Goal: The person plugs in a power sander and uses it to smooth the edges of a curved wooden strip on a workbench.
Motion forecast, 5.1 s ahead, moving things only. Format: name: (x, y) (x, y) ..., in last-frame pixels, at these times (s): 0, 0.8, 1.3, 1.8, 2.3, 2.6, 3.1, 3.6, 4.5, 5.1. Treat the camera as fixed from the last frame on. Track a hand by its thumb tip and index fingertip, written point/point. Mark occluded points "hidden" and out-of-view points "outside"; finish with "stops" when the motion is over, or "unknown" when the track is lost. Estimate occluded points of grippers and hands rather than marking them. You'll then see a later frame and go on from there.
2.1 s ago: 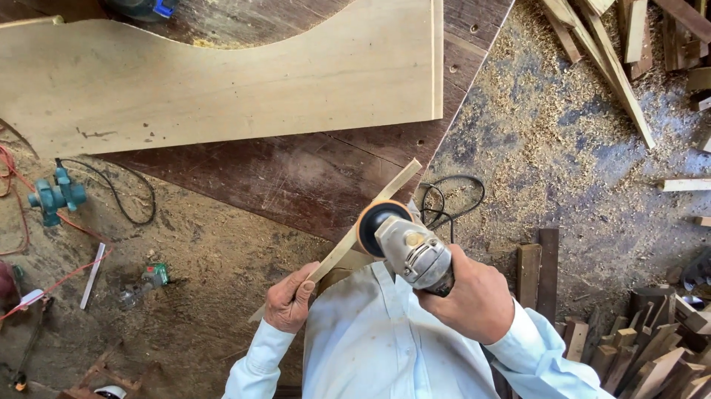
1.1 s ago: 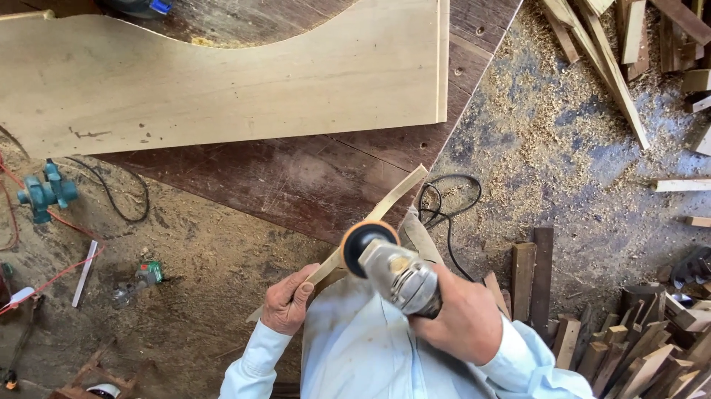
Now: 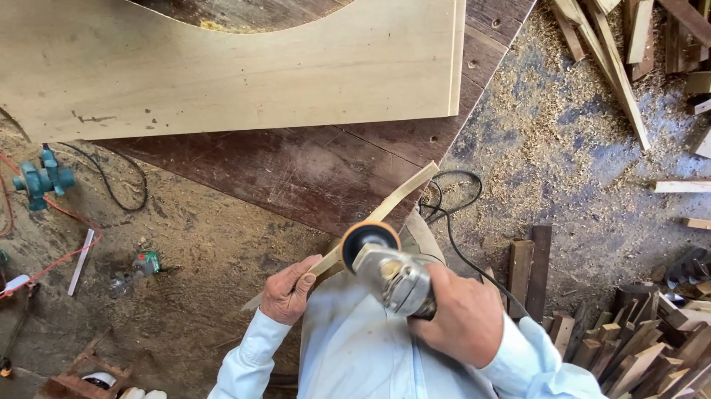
power sander with orange disc: (398, 283) (479, 272) (585, 297) (581, 300) (558, 305) (476, 289) (412, 287) (418, 274) (425, 282) (433, 275)
curved wooden strip: (338, 253) (346, 243) (339, 228) (341, 227) (362, 233) (375, 227) (382, 219) (394, 211) (367, 237) (368, 237)
left hand: (310, 278)/(314, 258) (305, 274)/(310, 256) (295, 258)/(298, 240) (294, 256)/(294, 236) (313, 259)/(318, 245) (334, 252)/(335, 245) (333, 249)/(337, 243) (334, 251)/(338, 246) stops
right hand: (413, 319)/(430, 280) (459, 314)/(472, 270) (564, 307)/(562, 296) (559, 311)/(557, 300) (528, 323)/(536, 301) (456, 320)/(481, 292) (416, 322)/(437, 287) (419, 309)/(443, 281) (425, 315)/(446, 284) (430, 308)/(454, 283)

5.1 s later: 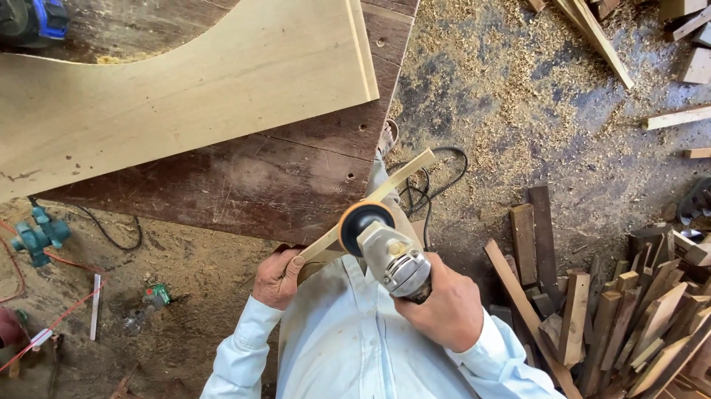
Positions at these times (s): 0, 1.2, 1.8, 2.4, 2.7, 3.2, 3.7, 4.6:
power sander with orange disc: (397, 264) (493, 249) (562, 295) (525, 224) (496, 226) (483, 225) (480, 222) (478, 219)
curved wooden strip: (333, 236) (334, 229) (299, 184) (351, 182) (351, 178) stops
left hand: (299, 260)/(304, 254) (298, 273)/(294, 248) (272, 180)/(289, 169) (360, 191)/(339, 176) (363, 188)/(337, 174) (359, 185)/(335, 174) (356, 181)/(334, 174) (355, 175)/(334, 172)
right hand: (397, 297)/(420, 268) (467, 285)/(479, 257) (546, 303)/(535, 299) (506, 227)/(508, 230) (471, 226)/(476, 231) (461, 226)/(462, 233) (459, 223)/(459, 232) (455, 219)/(459, 230)

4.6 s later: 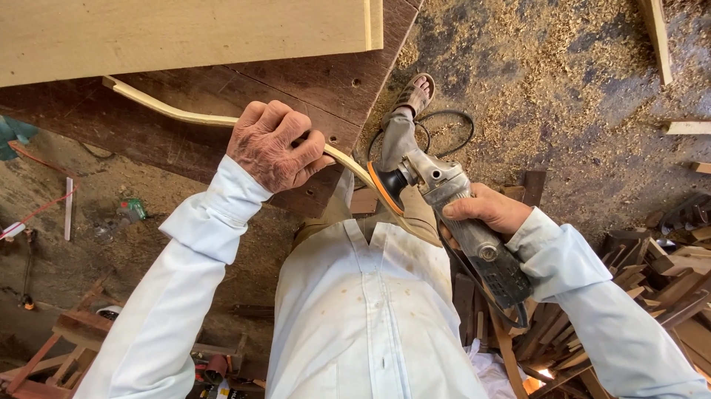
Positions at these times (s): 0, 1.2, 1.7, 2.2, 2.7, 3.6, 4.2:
left hand: (335, 153)/(312, 143) (333, 162)/(309, 145) stops

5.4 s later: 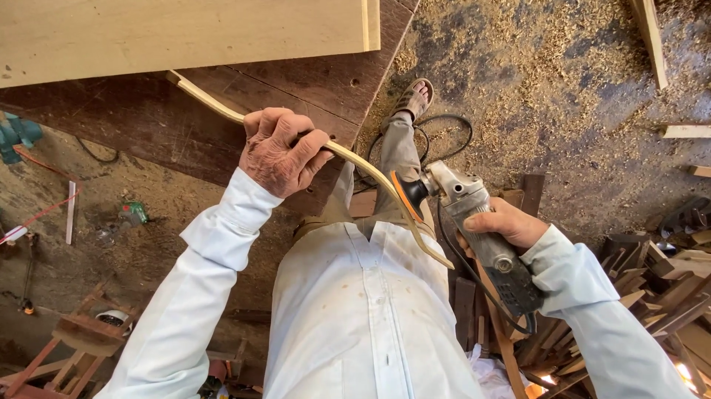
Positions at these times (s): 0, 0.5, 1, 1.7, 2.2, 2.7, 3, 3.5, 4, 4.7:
power sander with orange disc: (479, 229) (475, 226) (472, 220) (475, 217) (653, 238) (627, 285) (609, 294) (596, 307) (582, 331) (573, 313)
curved wooden strip: (336, 147) (334, 147) (332, 147) (333, 148) (310, 154) (268, 129) (251, 128) (243, 138) (273, 122) (185, 94)
left hand: (331, 153)/(325, 142) (333, 148)/(322, 143) (329, 142)/(318, 145) (330, 148)/(321, 143) (263, 156)/(254, 143) (173, 183)/(113, 162) (146, 192)/(89, 164) (150, 194)/(101, 165) (254, 147)/(219, 103) (191, 85)/(171, 63)
right hand: (461, 227)/(456, 228) (454, 224)/(449, 227) (452, 217)/(451, 220) (455, 214)/(454, 212) (667, 239)/(636, 225) (645, 270)/(621, 284) (635, 302)/(600, 280) (613, 315)/(581, 289) (596, 333)/(567, 299) (596, 305)/(566, 283)

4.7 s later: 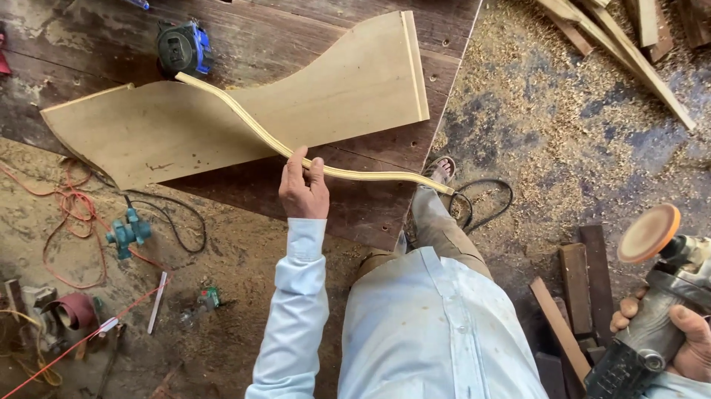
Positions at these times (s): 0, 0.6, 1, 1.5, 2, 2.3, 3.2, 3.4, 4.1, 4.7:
power sander with orange disc: (658, 321) (664, 319) (669, 312) (666, 303) (656, 301) (652, 297) (652, 287) (652, 285) (652, 282) (643, 292)
curved wooden strip: (311, 165) (329, 174) (352, 193) (357, 206) (364, 205) (375, 204) stops
left hand: (316, 159)/(305, 149) (315, 163)/(322, 160) (332, 192)/(343, 183) (338, 205)/(347, 200) (344, 205)/(355, 199) (355, 205)/(365, 198) (357, 211)/(346, 192) (349, 212)/(332, 189) (318, 207)/(332, 201) (320, 205)/(329, 199)
right hand: (676, 307)/(641, 295) (680, 305)/(648, 294) (683, 298)/(648, 289) (677, 291)/(647, 280) (671, 289)/(637, 278) (666, 287)/(633, 276) (665, 279)/(632, 267) (665, 276)/(631, 265) (665, 272)/(632, 261) (656, 283)/(629, 265)

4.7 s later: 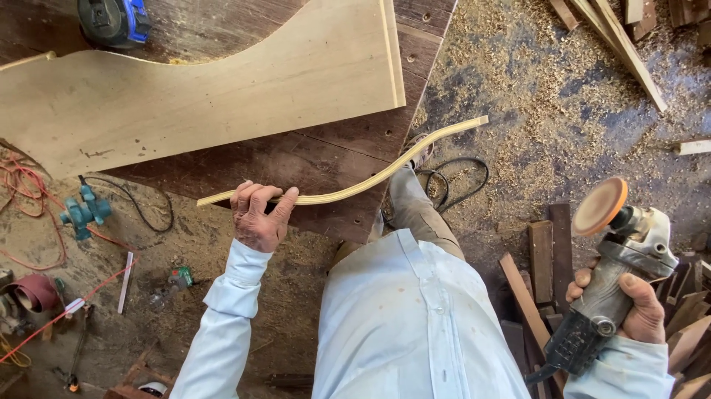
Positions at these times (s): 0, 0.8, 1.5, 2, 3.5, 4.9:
power sander with orange disc: (611, 288) (605, 329) (608, 320) (589, 327) (435, 262) (446, 235)
curved wooden strip: (350, 192) (350, 193) (334, 204) (334, 204) (356, 212) (366, 209)
left hand: (285, 196)/(295, 189) (299, 213)/(291, 190) (516, 338)/(551, 346) (472, 320)/(432, 337) (290, 236)/(299, 221) (283, 239)/(303, 220)
right hand: (624, 281)/(600, 260) (620, 326)/(590, 302) (654, 335)/(617, 277) (629, 341)/(599, 277) (419, 292)/(452, 277) (421, 262)/(444, 248)

